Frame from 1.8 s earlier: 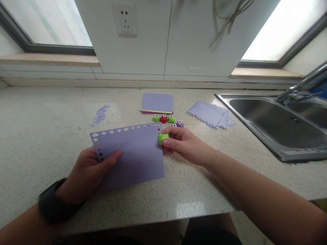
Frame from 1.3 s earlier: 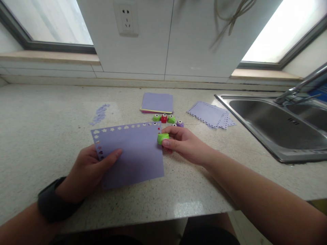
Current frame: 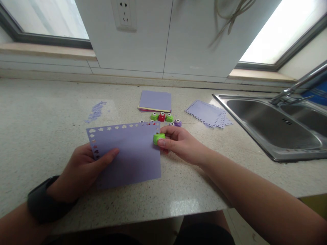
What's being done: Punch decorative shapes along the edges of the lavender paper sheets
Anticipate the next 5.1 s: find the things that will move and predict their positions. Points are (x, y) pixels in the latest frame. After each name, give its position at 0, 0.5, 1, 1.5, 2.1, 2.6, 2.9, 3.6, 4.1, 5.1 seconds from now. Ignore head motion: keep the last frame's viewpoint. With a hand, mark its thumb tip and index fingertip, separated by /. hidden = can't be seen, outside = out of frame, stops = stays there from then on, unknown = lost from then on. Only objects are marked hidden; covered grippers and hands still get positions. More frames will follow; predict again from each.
lavender paper sheet with punched edges: (127, 154) (126, 154) (126, 156) (126, 157) (125, 158) (125, 157) (126, 157) (122, 143) (113, 131) (131, 136)
green craft punch: (159, 139) (160, 140) (160, 141) (160, 143) (161, 147) (161, 147) (164, 140) (169, 126) (157, 155) (159, 158)
left hand: (121, 148)/(120, 149) (121, 148)/(120, 149) (122, 149)/(119, 151) (121, 151)/(119, 151) (120, 151)/(118, 150) (120, 151)/(118, 149) (119, 147)/(119, 148) (112, 138)/(115, 134) (101, 127)/(103, 118) (116, 139)/(117, 130)
right hand: (155, 143)/(157, 143) (155, 145)/(158, 144) (155, 145)/(158, 144) (154, 150)/(160, 147) (151, 159)/(164, 149) (151, 159)/(164, 148) (157, 147)/(164, 141) (165, 129)/(165, 124) (154, 163)/(154, 155) (164, 123)/(162, 124)

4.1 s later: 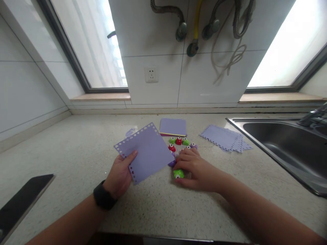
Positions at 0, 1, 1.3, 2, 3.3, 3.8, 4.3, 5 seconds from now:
lavender paper sheet with punched edges: (145, 152) (158, 157) (167, 160) (166, 174) (165, 198) (164, 197) (165, 193) (165, 197)
purple craft punch: (189, 150) (189, 150) (189, 150) (189, 150) (189, 150) (191, 150) (190, 143) (179, 163)
left hand: (139, 150)/(138, 143) (148, 159)/(148, 152) (151, 165)/(154, 167) (155, 168)/(158, 169) (156, 181)/(159, 180) (158, 178)/(160, 177) (158, 176)/(161, 174) (159, 177)/(160, 182)
right hand: (176, 182)/(175, 175) (182, 148)/(180, 148) (187, 143)/(184, 142) (182, 150)/(178, 150) (195, 144)/(193, 144) (190, 153)/(187, 147) (192, 144)/(189, 137) (181, 174)/(179, 159)

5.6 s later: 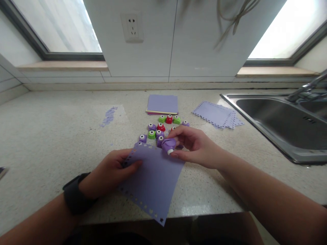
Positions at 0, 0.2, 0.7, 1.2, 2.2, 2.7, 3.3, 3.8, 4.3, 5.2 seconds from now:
lavender paper sheet with punched edges: (152, 180) (152, 180) (152, 180) (151, 180) (152, 187) (148, 190) (144, 167) (142, 156) stops
purple craft punch: (169, 145) (169, 145) (169, 146) (169, 146) (167, 154) (165, 157) (169, 139) (168, 138) (172, 135) (171, 136)
left hand: (144, 162)/(145, 165) (144, 161)/(145, 165) (145, 161)/(146, 165) (144, 161)/(146, 165) (144, 164)/(147, 170) (144, 165)/(148, 169) (101, 128)/(127, 144) (134, 152)/(137, 146) (136, 156)/(137, 152) (137, 154)/(137, 149)
right hand: (170, 157)/(168, 141) (171, 157)/(168, 141) (171, 157)/(167, 142) (171, 156)/(166, 141) (167, 162)/(160, 147) (164, 166)/(162, 153) (168, 144)/(166, 134) (170, 135)/(167, 131) (173, 133)/(169, 128) (171, 136)/(168, 130)

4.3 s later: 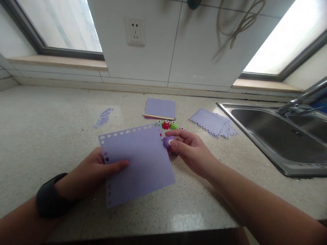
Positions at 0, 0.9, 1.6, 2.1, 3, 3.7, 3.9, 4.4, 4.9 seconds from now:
purple craft punch: (168, 142) (167, 143) (165, 145) (167, 144) (166, 145) (164, 146) (164, 146) (164, 148) (165, 150)
right hand: (169, 141)/(166, 135) (168, 143)/(165, 137) (166, 145)/(163, 138) (167, 143)/(164, 137) (167, 144)/(165, 138) (164, 147)/(164, 139) (164, 147)/(163, 140) (165, 149)/(164, 144) (165, 151)/(164, 145)

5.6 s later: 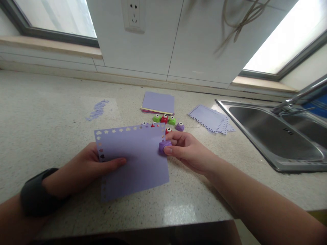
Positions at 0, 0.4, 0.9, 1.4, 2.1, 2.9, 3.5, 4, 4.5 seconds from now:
lavender paper sheet with punched edges: (133, 161) (132, 163) (132, 164) (132, 163) (132, 161) (131, 153) (131, 151) (130, 148) (129, 146)
purple craft punch: (165, 148) (165, 150) (166, 152) (167, 154) (164, 149) (166, 143) (166, 143) (169, 136) (168, 134)
left hand: (127, 159)/(131, 152) (127, 161)/(131, 153) (127, 160)/(131, 152) (126, 162)/(129, 153) (128, 161)/(131, 150) (126, 158)/(129, 152) (126, 157)/(129, 154) (125, 150)/(128, 147) (124, 149)/(126, 146)
right hand: (164, 152)/(164, 144) (163, 156)/(164, 147) (160, 165)/(165, 152) (161, 170)/(168, 155) (157, 156)/(157, 152) (158, 149)/(159, 146) (158, 151)/(158, 146) (170, 131)/(167, 139) (169, 133)/(166, 134)

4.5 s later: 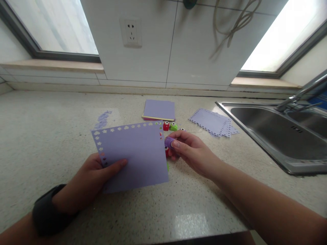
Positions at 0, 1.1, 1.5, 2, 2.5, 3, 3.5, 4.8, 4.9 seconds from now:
lavender paper sheet with punched edges: (133, 157) (133, 160) (133, 160) (133, 159) (132, 159) (133, 159) (133, 159) (134, 164) (133, 165)
purple craft punch: (170, 142) (172, 139) (171, 142) (169, 146) (169, 147) (168, 148) (168, 148) (168, 152) (168, 153)
right hand: (170, 142)/(168, 142) (172, 141)/(170, 135) (171, 145)/(169, 137) (169, 147)/(165, 143) (168, 149)/(165, 142) (168, 150)/(165, 142) (167, 152)/(165, 143) (167, 158)/(164, 153) (167, 158)/(164, 154)

